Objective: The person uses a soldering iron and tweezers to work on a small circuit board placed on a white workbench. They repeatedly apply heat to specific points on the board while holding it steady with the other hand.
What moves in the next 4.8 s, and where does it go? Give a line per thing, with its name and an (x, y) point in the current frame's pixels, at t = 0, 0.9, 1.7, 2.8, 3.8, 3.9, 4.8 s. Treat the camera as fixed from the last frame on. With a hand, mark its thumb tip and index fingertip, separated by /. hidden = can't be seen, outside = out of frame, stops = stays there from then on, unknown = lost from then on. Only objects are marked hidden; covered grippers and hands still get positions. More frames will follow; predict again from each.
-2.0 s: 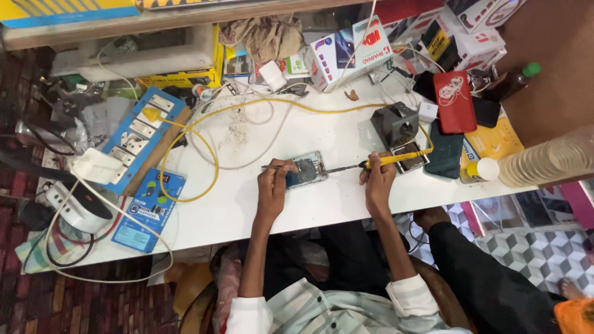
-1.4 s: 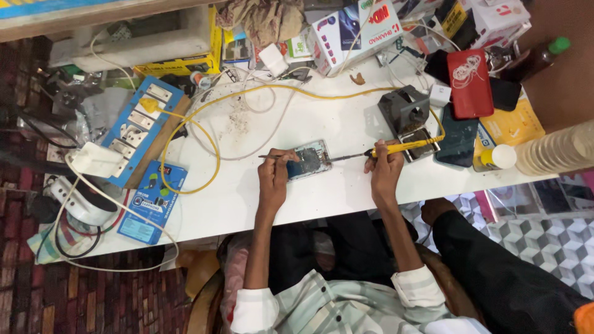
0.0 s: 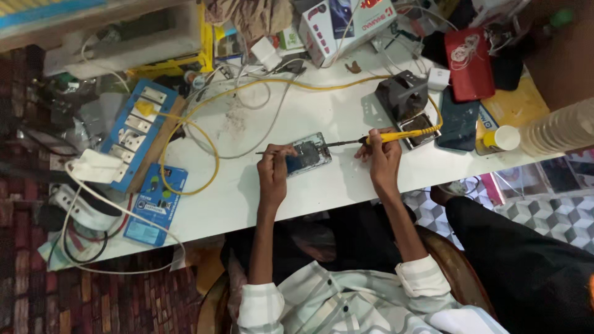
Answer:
right hand: (375, 131)/(370, 140) (370, 132)/(368, 139) (370, 130)/(367, 139) (371, 132)/(362, 136) stops

